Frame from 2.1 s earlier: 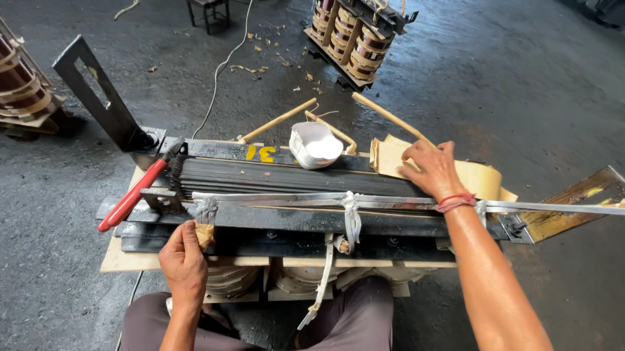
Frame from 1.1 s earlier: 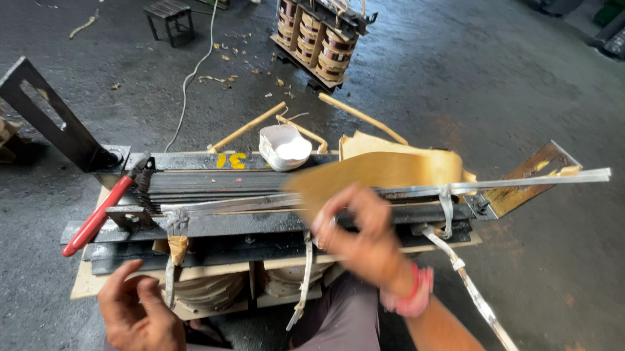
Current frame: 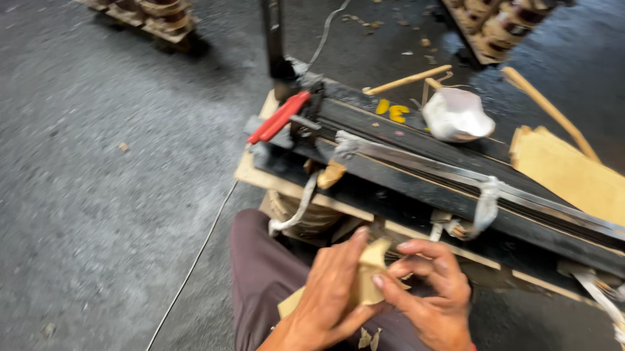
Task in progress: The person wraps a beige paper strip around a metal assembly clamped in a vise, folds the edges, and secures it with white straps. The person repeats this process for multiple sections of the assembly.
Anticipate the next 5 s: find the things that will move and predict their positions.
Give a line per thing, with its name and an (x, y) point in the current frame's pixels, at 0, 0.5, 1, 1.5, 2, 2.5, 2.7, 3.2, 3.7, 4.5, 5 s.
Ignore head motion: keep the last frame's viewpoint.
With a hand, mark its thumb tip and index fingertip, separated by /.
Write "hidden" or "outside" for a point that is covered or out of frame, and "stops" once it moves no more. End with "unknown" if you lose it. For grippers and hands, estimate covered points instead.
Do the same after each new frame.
beige paper strip: (369, 275) (400, 276) (369, 306) (371, 293) (370, 291) (364, 280) (363, 281) (368, 282) (362, 297) (380, 271) (423, 240)
left hand: (382, 308)/(358, 240) (400, 333)/(386, 222) (406, 268)/(419, 250) (398, 233)/(419, 251) (405, 236)/(416, 241) (399, 231)/(416, 245) (403, 237)/(413, 242) (405, 243)/(410, 249) (408, 247)/(412, 250) (405, 237)/(415, 246) (396, 253)/(403, 265)
right hand: (378, 280)/(401, 248) (433, 258)/(453, 234) (431, 236)/(452, 218) (421, 250)/(447, 209) (421, 257)/(435, 211) (440, 220)/(428, 209) (436, 220)/(432, 213) (443, 215)/(438, 212) (414, 229)/(421, 220) (439, 205)/(444, 195) (512, 169)/(532, 160)

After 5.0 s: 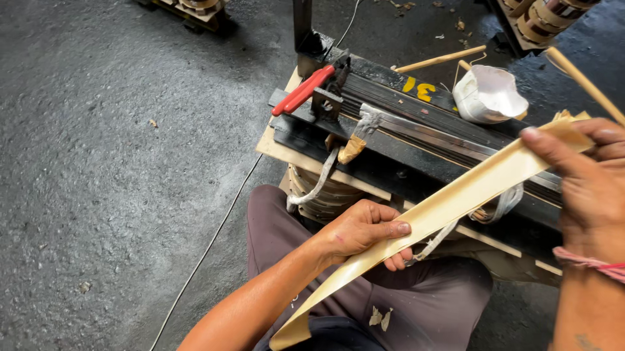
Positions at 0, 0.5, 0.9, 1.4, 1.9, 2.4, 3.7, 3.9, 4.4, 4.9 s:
beige paper strip: (435, 213) (469, 203) (505, 221) (361, 231) (371, 232) (365, 221) (378, 205) (395, 226) (393, 202) (406, 210)
left hand: (406, 224)/(412, 237) (372, 243)/(375, 254) (328, 244)/(330, 250) (357, 239)/(371, 232) (370, 239)/(375, 234) (361, 213)/(379, 209) (366, 205)/(374, 186) (361, 172)/(331, 139) (344, 137)/(337, 120) (361, 143)/(350, 129)
right hand: (534, 139)/(557, 131) (524, 174)/(538, 169) (514, 202)/(527, 196) (473, 103)/(485, 83) (465, 126)/(473, 121) (474, 135)/(496, 108) (380, 222)/(377, 209) (410, 192)/(404, 189) (378, 156)/(374, 154) (381, 152)/(392, 149)

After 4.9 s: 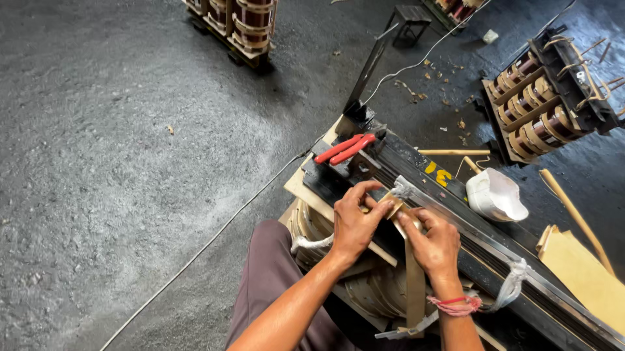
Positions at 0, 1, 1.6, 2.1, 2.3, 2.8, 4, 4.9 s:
beige paper strip: (414, 273) (384, 247) (334, 173) (357, 184) (358, 188) (413, 224) (331, 165) (410, 213)
left hand: (387, 202)/(379, 186) (375, 205)/(376, 203) (384, 200)/(394, 200) (393, 181)/(384, 219) (393, 182)/(382, 220) (387, 189)/(387, 187) (385, 186)/(391, 191) (395, 193)/(408, 193)
right hand: (400, 213)/(408, 213) (388, 195)/(423, 184) (412, 221)/(426, 209) (397, 234)/(421, 205) (405, 222)/(435, 201) (417, 232)/(420, 240) (393, 182)/(399, 170) (417, 232)/(420, 209)

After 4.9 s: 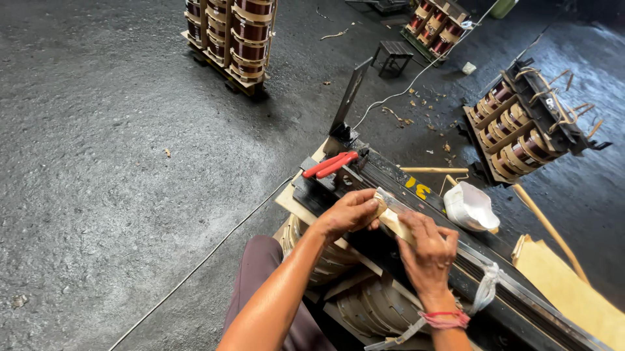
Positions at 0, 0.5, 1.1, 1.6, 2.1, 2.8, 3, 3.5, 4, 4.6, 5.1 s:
beige paper strip: (394, 220) (394, 199) (386, 194) (385, 199) (386, 209) (397, 189) (392, 177) (377, 198) (376, 200) (374, 205) (366, 194)
left hand: (379, 202)/(391, 202) (385, 201)/(375, 189) (378, 189)/(380, 196) (377, 187)/(379, 187) (378, 187)/(386, 193) (394, 201)/(394, 186) (394, 187)/(381, 172) (368, 185)/(370, 171) (367, 192)/(361, 192) (373, 191)/(376, 194) (373, 192)/(372, 190)
right hand: (400, 238)/(401, 215) (384, 195)/(387, 184) (385, 181)/(389, 173) (394, 191)/(394, 185) (384, 228)/(413, 209) (399, 187)/(402, 180) (391, 165)/(404, 160) (393, 187)/(394, 176) (393, 188)/(392, 178) (382, 192)/(384, 187) (378, 186)/(378, 182)

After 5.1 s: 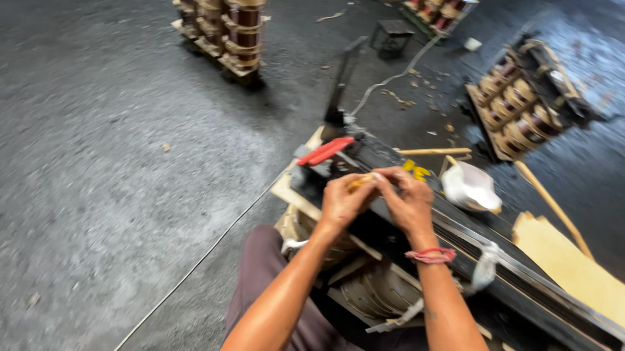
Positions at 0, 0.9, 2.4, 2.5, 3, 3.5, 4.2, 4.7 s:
beige paper strip: (363, 183) (368, 184) (372, 188) (372, 187) (382, 181) stops
left hand: (371, 181)/(370, 179) (362, 178)/(360, 182) (340, 170)/(374, 177) (339, 172)/(375, 178) (356, 193)/(370, 173) (375, 218)/(371, 176) (365, 212)/(370, 175) (366, 210)/(370, 176)
right hand: (376, 175)/(376, 171) (445, 207)/(454, 201) (338, 245)/(357, 186) (341, 233)/(375, 182) (356, 213)/(379, 184) (371, 204)/(379, 193) (362, 211)/(380, 195) (359, 208)/(373, 193)

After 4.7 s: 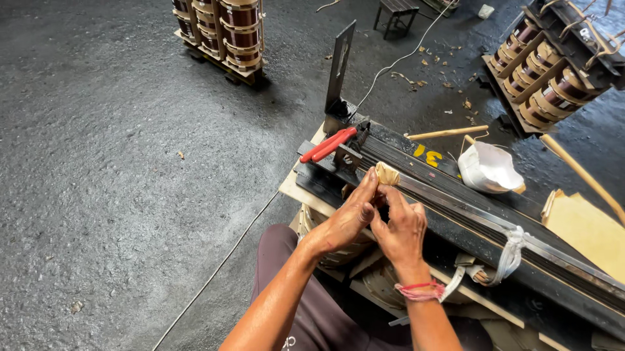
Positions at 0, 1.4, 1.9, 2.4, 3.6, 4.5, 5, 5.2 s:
left hand: (370, 209)/(374, 172) (355, 207)/(370, 171) (365, 215)/(363, 172) (367, 213)/(367, 174) (358, 204)/(375, 173) (367, 201)/(380, 170) (361, 198)/(378, 173) (372, 185)/(378, 173)
right hand: (365, 207)/(378, 190) (371, 194)/(370, 191) (461, 170)/(477, 163) (461, 178)/(476, 173) (371, 198)/(384, 190) (385, 190)/(389, 190) (379, 193)/(395, 190) (383, 195)/(399, 201)

